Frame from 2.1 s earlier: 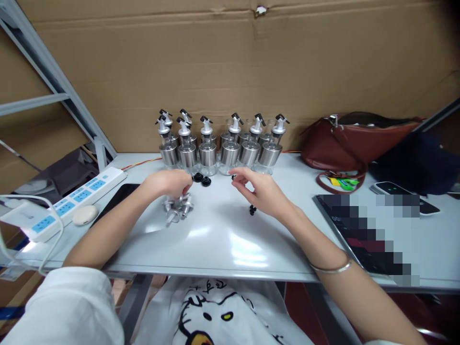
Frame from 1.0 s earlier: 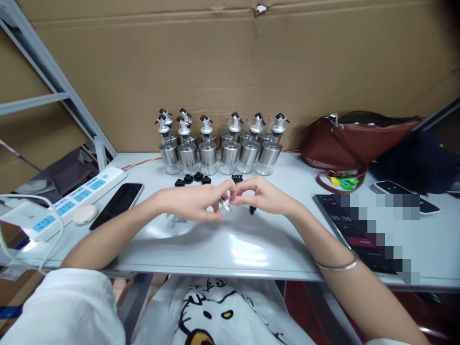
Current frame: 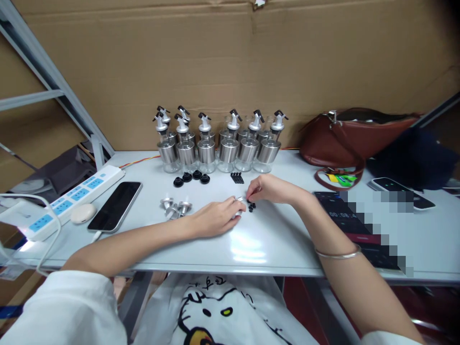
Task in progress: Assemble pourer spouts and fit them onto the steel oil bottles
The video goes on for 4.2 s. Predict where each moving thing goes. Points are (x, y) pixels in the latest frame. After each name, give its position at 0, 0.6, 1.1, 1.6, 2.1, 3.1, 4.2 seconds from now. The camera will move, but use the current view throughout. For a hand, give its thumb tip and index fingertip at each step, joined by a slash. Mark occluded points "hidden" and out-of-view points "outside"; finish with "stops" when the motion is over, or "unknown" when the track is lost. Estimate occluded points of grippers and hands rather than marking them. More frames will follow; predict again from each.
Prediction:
silver pourer spout body: (239, 203) (239, 199) (238, 201) (239, 208) (241, 214) (239, 176) (236, 178)
black ribbed rubber stopper: (178, 182) (178, 182) (178, 182) (178, 182) (178, 182) hidden (220, 182)
tiny black spout plug: (249, 200) (240, 188) (240, 196) (243, 204) (247, 215) hidden hidden
left hand: (239, 218)/(242, 212) (242, 220)/(242, 211) (243, 221)/(241, 212) (239, 227)/(242, 220) (237, 231)/(240, 227) (191, 179)/(196, 172) (216, 181)/(216, 188)
right hand: (251, 199)/(246, 202) (241, 189)/(242, 190) (237, 197)/(243, 197) (247, 211)/(229, 207) (249, 223)/(236, 215) (244, 172)/(246, 175) (240, 177)/(241, 176)

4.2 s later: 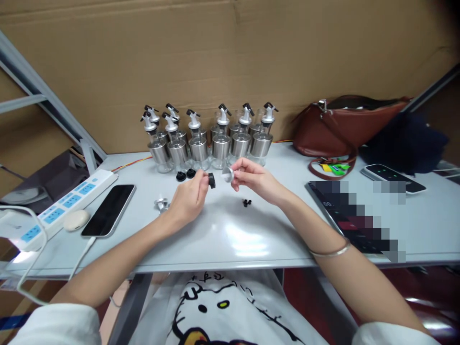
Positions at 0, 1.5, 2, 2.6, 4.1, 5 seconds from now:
silver pourer spout body: (228, 174) (220, 188) (218, 186) (221, 181) (214, 194) (217, 186)
black ribbed rubber stopper: (211, 180) (209, 189) (204, 186) (216, 187) (212, 200) (217, 193)
left hand: (208, 178)/(209, 186) (213, 192)/(216, 190) (212, 189)/(211, 188) (215, 191)/(210, 187) (215, 205)/(212, 186) (217, 199)/(214, 186)
right hand: (231, 173)/(233, 172) (219, 191)/(229, 188) (217, 185)/(224, 185) (220, 181)/(217, 182) (220, 207)/(219, 195) (219, 201)/(227, 187)

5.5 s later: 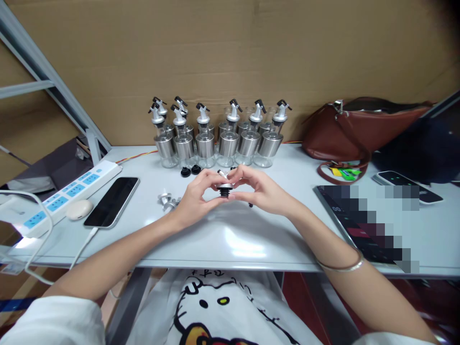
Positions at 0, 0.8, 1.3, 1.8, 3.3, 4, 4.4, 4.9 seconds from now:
silver pourer spout body: (225, 183) (230, 190) (227, 193) (226, 192) (234, 202) stops
black ribbed rubber stopper: (225, 193) (227, 204) (226, 203) (225, 201) (230, 211) stops
black spout flip lever: hidden (243, 176) (246, 179) (237, 180) (239, 187) (238, 185) stops
left hand: (230, 199)/(230, 185) (233, 207)/(234, 201) (231, 207)/(229, 180) (230, 207)/(222, 164) (238, 223)/(243, 180) (238, 222)/(239, 176) (237, 224)/(238, 181) (238, 224)/(235, 185)
right hand: (228, 195)/(235, 188) (250, 181)/(244, 183) (252, 182)/(253, 185) (235, 180)/(243, 182) (248, 202)/(231, 194) (238, 204)/(228, 196) (243, 202)/(230, 196) (238, 202)/(231, 197)

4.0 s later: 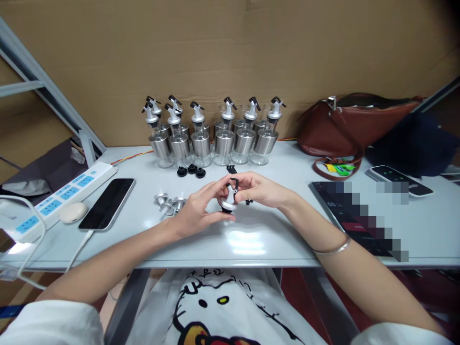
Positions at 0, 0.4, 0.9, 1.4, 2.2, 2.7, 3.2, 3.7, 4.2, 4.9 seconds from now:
silver pourer spout body: (229, 199) (230, 198) (229, 199) (227, 197) (227, 198) (221, 183) (227, 184) (231, 196) (242, 184) (245, 179)
black spout flip lever: (234, 183) (232, 183) (234, 182) (228, 184) (231, 184) (227, 177) (218, 187) (220, 191) (231, 178) (233, 174)
left hand: (235, 220)/(235, 175) (234, 222)/(234, 179) (235, 222)/(232, 183) (232, 218)/(231, 178) (231, 215)/(229, 185) (223, 196)/(224, 171) (220, 194)/(219, 186) (222, 192)/(222, 192) (198, 92)/(200, 83) (199, 92)/(202, 86)
right hand: (234, 202)/(224, 194) (239, 201)/(227, 194) (234, 200)/(227, 196) (230, 197)/(227, 196) (229, 201)/(227, 197) (221, 190)/(221, 183) (221, 195)/(217, 181) (219, 199)/(231, 202) (227, 184)/(232, 189) (228, 179)/(226, 171)

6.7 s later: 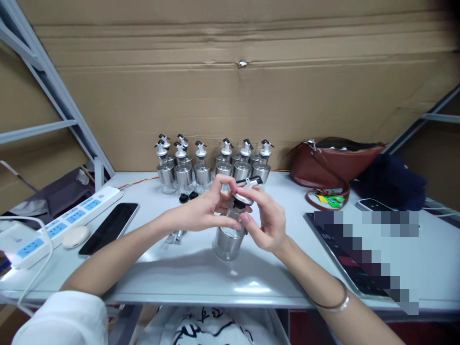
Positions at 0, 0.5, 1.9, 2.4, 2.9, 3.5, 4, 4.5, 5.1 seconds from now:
silver pourer spout body: (245, 194) (242, 195) (239, 200) (238, 204) (236, 207) (235, 200) (226, 204) (218, 190) (195, 77)
black ribbed rubber stopper: (241, 203) (239, 206) (235, 211) hidden hidden hidden hidden hidden hidden
black spout flip lever: (252, 180) (248, 184) (243, 184) (244, 189) (242, 193) (240, 186) (230, 194) (217, 177) (192, 58)
steel and glass oil bottle: (230, 237) (229, 238) (228, 239) (228, 241) (228, 241) (229, 235) (222, 240) (219, 218) (199, 112)
left hand: (240, 226)/(233, 196) (242, 227)/(241, 199) (238, 226)/(239, 202) (236, 227)/(235, 204) (238, 228)/(238, 208) (239, 217)/(229, 201) (234, 209)/(225, 185) (224, 179)/(222, 182) (200, 65)/(196, 70)
right hand: (241, 214)/(235, 192) (241, 217)/(243, 202) (243, 217)/(235, 203) (242, 217)/(238, 208) (246, 224)/(240, 216) (240, 219)/(236, 205) (236, 219)/(231, 204) (252, 205)/(248, 193) (248, 202)/(240, 198)

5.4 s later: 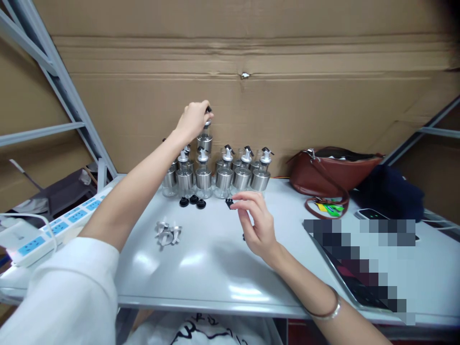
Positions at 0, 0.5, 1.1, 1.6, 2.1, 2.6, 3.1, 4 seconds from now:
silver pourer spout body: (206, 122) (207, 142) (203, 145) stops
black spout flip lever: (208, 109) (209, 134) (207, 137) (204, 141) stops
steel and glass oil bottle: (205, 143) (206, 160) (204, 160) hidden hidden hidden hidden hidden
silver pourer spout body: (175, 231) (175, 231) (175, 231) (175, 231) (176, 232) (224, 212) (221, 214) (219, 228)
left hand: (210, 116)/(209, 115) (211, 143)/(209, 138) (209, 149)/(206, 144) (193, 168)/(199, 168) (174, 232)/(184, 226) (223, 215)/(209, 206) (221, 240)/(221, 224) (226, 240)/(228, 232)
right hand: (242, 209)/(232, 210) (236, 213)/(228, 215) (235, 213)/(228, 215) (241, 206)/(233, 208) (238, 209)/(229, 209) (233, 216)/(228, 212) (226, 211)/(224, 205) (247, 230)/(242, 236)

